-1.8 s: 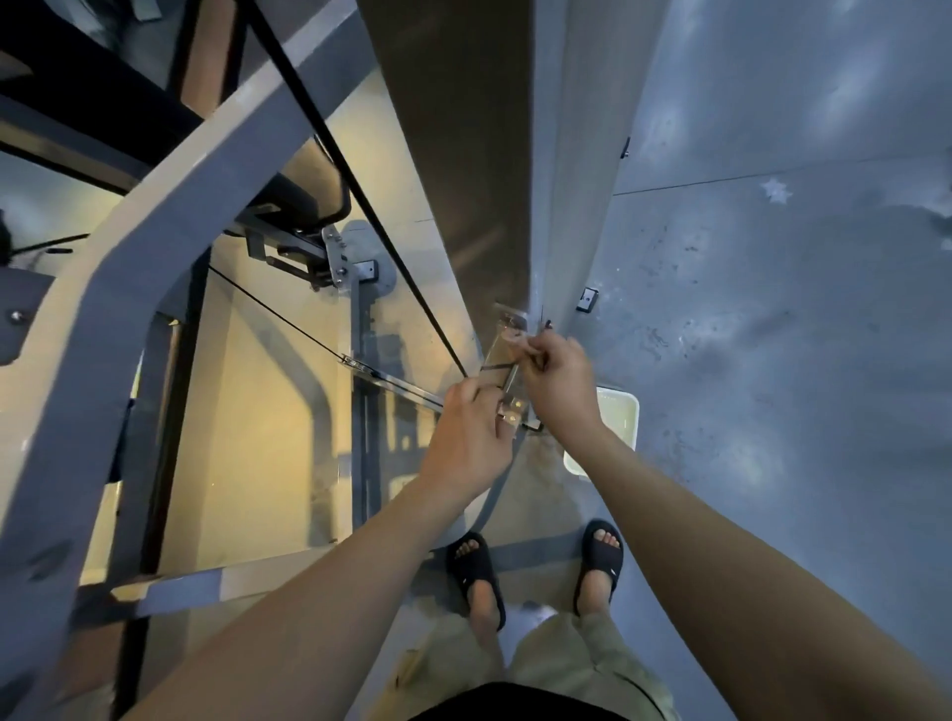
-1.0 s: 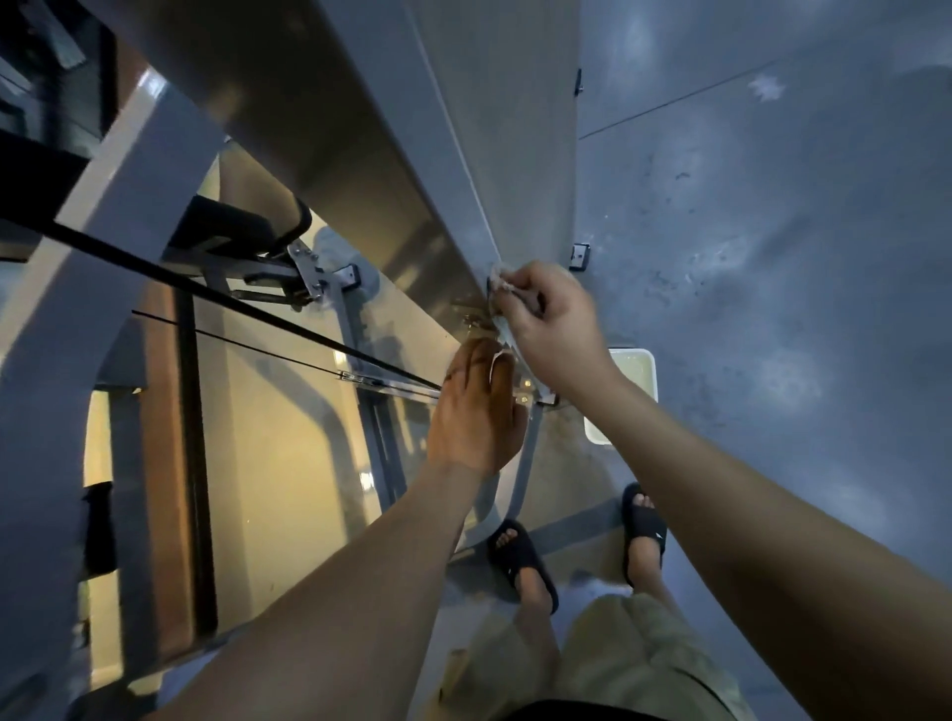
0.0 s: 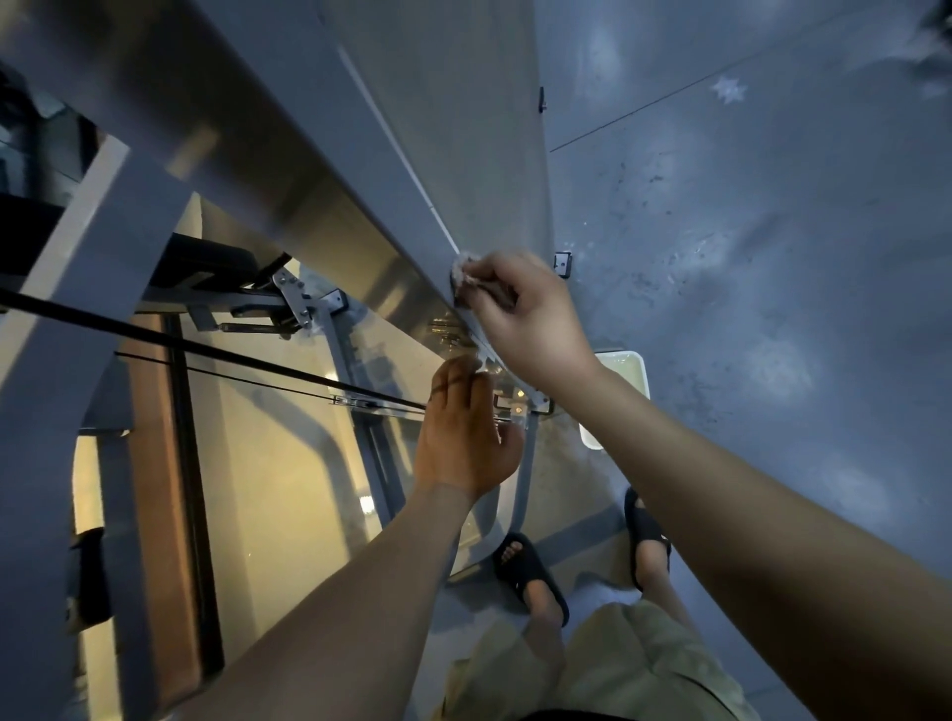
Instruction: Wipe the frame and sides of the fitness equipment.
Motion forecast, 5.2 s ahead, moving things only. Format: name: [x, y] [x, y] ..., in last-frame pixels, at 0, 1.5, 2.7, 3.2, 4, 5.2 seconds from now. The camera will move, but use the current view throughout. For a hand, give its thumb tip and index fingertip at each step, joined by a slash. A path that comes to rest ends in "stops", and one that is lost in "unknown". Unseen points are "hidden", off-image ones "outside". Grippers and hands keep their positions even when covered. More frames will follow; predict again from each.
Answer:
small pale rag: [467, 275] [445, 246] [480, 299] [497, 334] [493, 323] [512, 344]
left hand: [505, 423]/[487, 397] [509, 423]/[488, 400] [495, 416]/[479, 387] [493, 411]/[477, 383] [502, 415]/[476, 382] [503, 417]/[477, 365]
right hand: [475, 286]/[469, 278] [451, 254]/[452, 241] [495, 316]/[483, 308] [509, 339]/[501, 336] [499, 328]/[499, 326] [508, 339]/[508, 355]

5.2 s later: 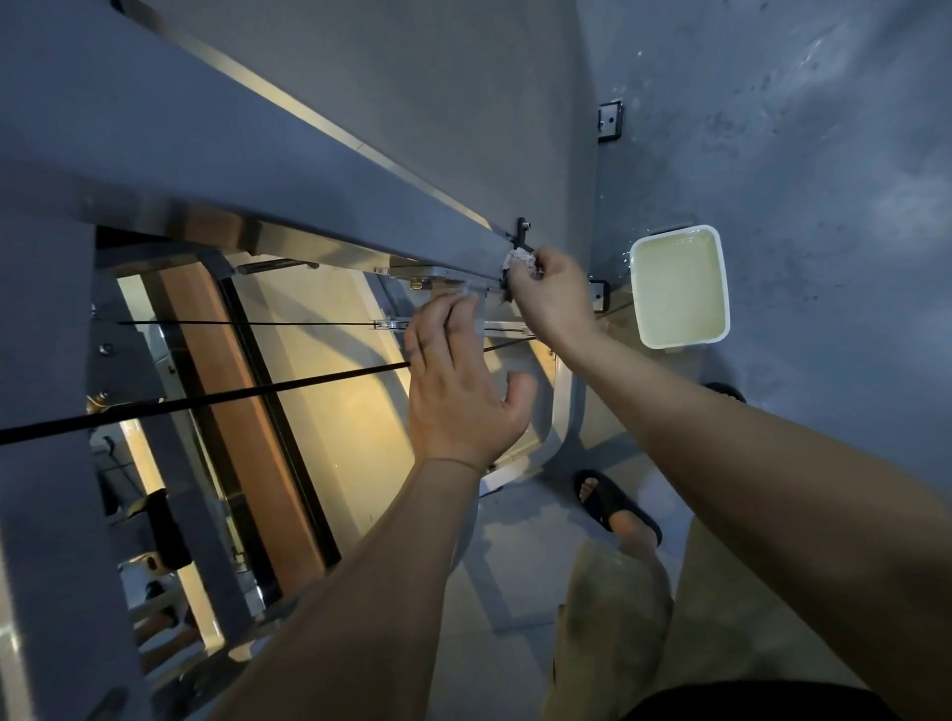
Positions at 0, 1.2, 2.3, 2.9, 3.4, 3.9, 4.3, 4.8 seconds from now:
small pale rag: [521, 263] [526, 264] [525, 275] [539, 267] [534, 266] [534, 295] [581, 308] [600, 326]
left hand: [508, 368]/[468, 305] [510, 367]/[460, 294] [507, 357]/[459, 291] [506, 358]/[457, 293] [504, 357]/[458, 290] [506, 362]/[460, 292] [551, 379]/[558, 350] [556, 337]/[576, 330]
right hand: [514, 258]/[516, 279] [525, 262]/[520, 292] [531, 271]/[529, 311] [542, 258]/[536, 293] [537, 262]/[536, 300] [532, 277]/[533, 317] [592, 323]/[571, 299] [646, 318]/[619, 314]

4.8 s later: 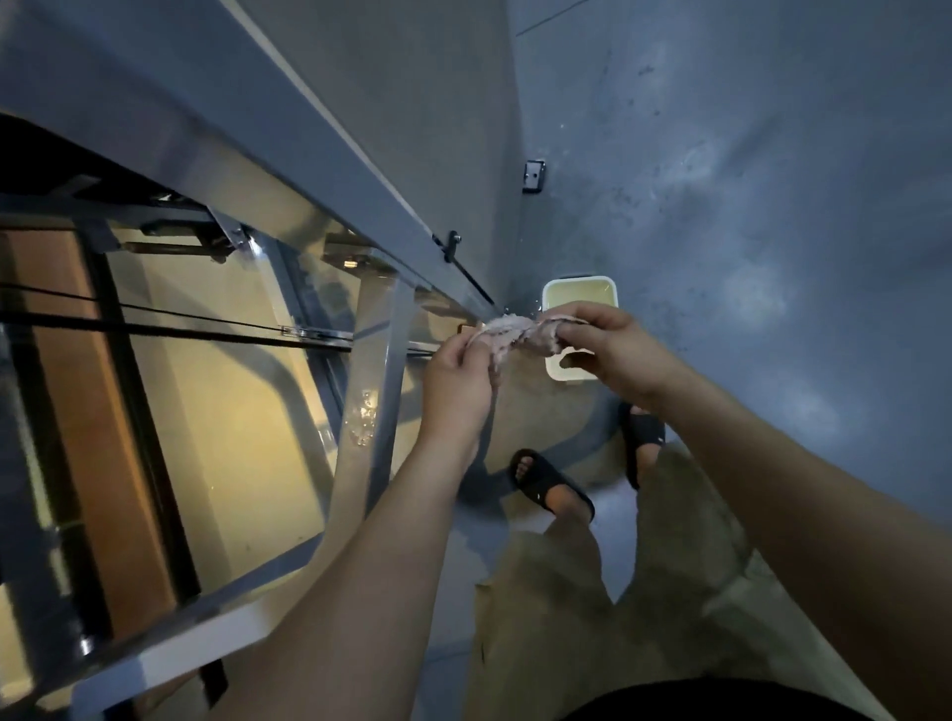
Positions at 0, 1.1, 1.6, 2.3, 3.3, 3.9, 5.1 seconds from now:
small pale rag: [519, 333] [520, 312] [471, 291] [472, 297] [480, 306] [489, 311] [528, 338]
left hand: [479, 339]/[497, 334] [506, 317]/[514, 309] [467, 294]/[440, 285] [461, 287]/[402, 285] [471, 292]/[457, 292] [470, 296]/[453, 296] [520, 325]/[523, 327]
right hand: [558, 330]/[536, 323] [519, 309]/[517, 305] [481, 305]/[473, 294] [476, 304]/[470, 300] [487, 310]/[481, 303] [497, 311]/[487, 306] [533, 338]/[536, 334]

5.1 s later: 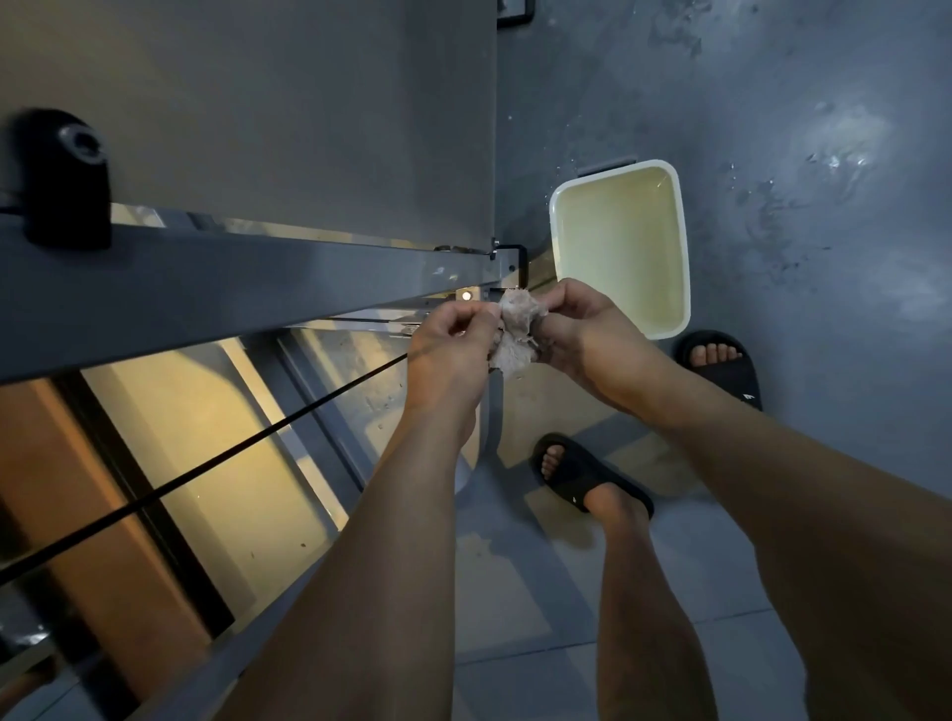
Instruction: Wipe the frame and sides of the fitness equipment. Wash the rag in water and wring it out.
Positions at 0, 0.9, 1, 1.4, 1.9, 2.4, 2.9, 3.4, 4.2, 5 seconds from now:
small pale rag: [515, 329] [464, 270] [460, 270] [444, 273] [438, 272] [405, 277] [448, 313] [397, 270] [568, 322] [612, 313]
left hand: [495, 306]/[500, 310] [410, 301]/[337, 288] [407, 301]/[350, 289] [408, 301]/[358, 287] [387, 310]/[360, 281] [394, 333]/[373, 290] [391, 330]/[345, 277] [343, 292]/[319, 275] [569, 329]/[562, 305] [592, 310]/[611, 297]
right hand: [526, 326]/[530, 318] [458, 274]/[460, 257] [453, 274]/[454, 265] [447, 275]/[437, 264] [442, 272]/[428, 268] [413, 277]/[406, 258] [456, 315]/[439, 302] [406, 268]/[391, 251] [586, 315]/[576, 314] [655, 242]/[633, 266]

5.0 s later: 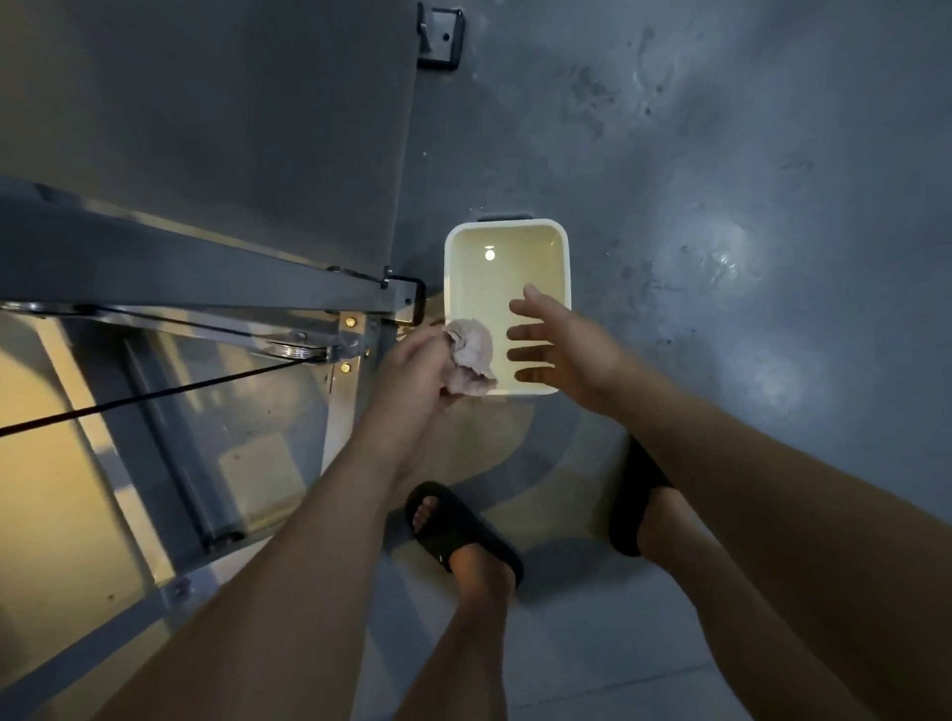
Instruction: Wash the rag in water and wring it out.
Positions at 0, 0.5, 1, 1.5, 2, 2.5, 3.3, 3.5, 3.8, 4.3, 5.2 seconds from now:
small pale rag: [469, 357] [510, 319] [486, 298] [489, 303] [503, 287] [499, 291] [502, 286] stops
left hand: [448, 351]/[469, 340] [482, 319]/[490, 320] [497, 316]/[505, 309] [469, 302]/[491, 300] [490, 277]/[498, 288] [482, 291]/[491, 292] [496, 306]/[488, 291] [499, 290]/[487, 298] [492, 287]/[499, 297] [486, 282]/[485, 291] [501, 297]/[500, 286]
right hand: [522, 291]/[506, 313] [534, 308]/[536, 307] [490, 302]/[475, 283] [495, 295]/[507, 301] [505, 279]/[509, 281] [488, 285]/[502, 299] [494, 269]/[502, 274] [501, 273]/[503, 272] [514, 282]/[518, 275] [518, 280]/[518, 274] [509, 291]/[512, 283]

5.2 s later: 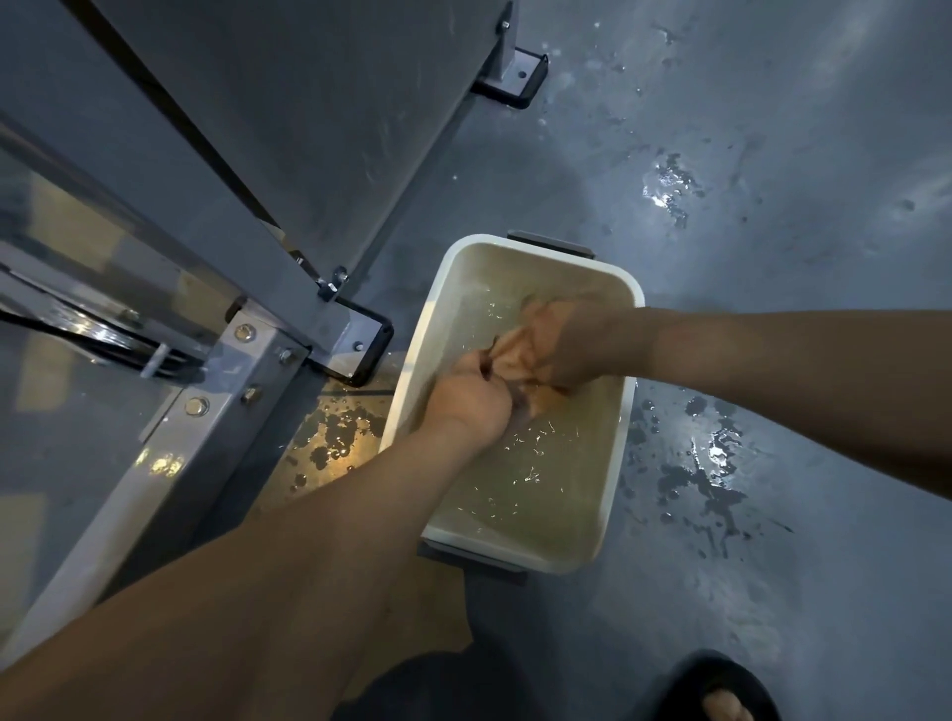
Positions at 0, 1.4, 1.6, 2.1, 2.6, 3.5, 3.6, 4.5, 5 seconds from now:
small pale rag: [521, 361] [570, 407] [600, 411] [614, 346] [569, 346] [572, 360] [567, 360] [571, 383] [594, 381]
white rectangular plastic basin: [512, 401] [571, 412] [592, 417] [591, 363] [607, 362] stops
left hand: [507, 375]/[507, 361] [571, 367]/[560, 382] [603, 372]/[598, 377] [607, 318]/[592, 327] [560, 321]/[573, 341] [568, 330]/[564, 341] [564, 337]/[569, 343] [557, 354]/[578, 365] [600, 353]/[606, 353]
right hand: [524, 366]/[529, 358] [597, 410]/[593, 411] [616, 414]/[613, 416] [650, 336]/[643, 341] [584, 332]/[578, 361] [585, 336]/[582, 375] [581, 326]/[579, 371] [572, 359]/[577, 395] [590, 304]/[604, 360]

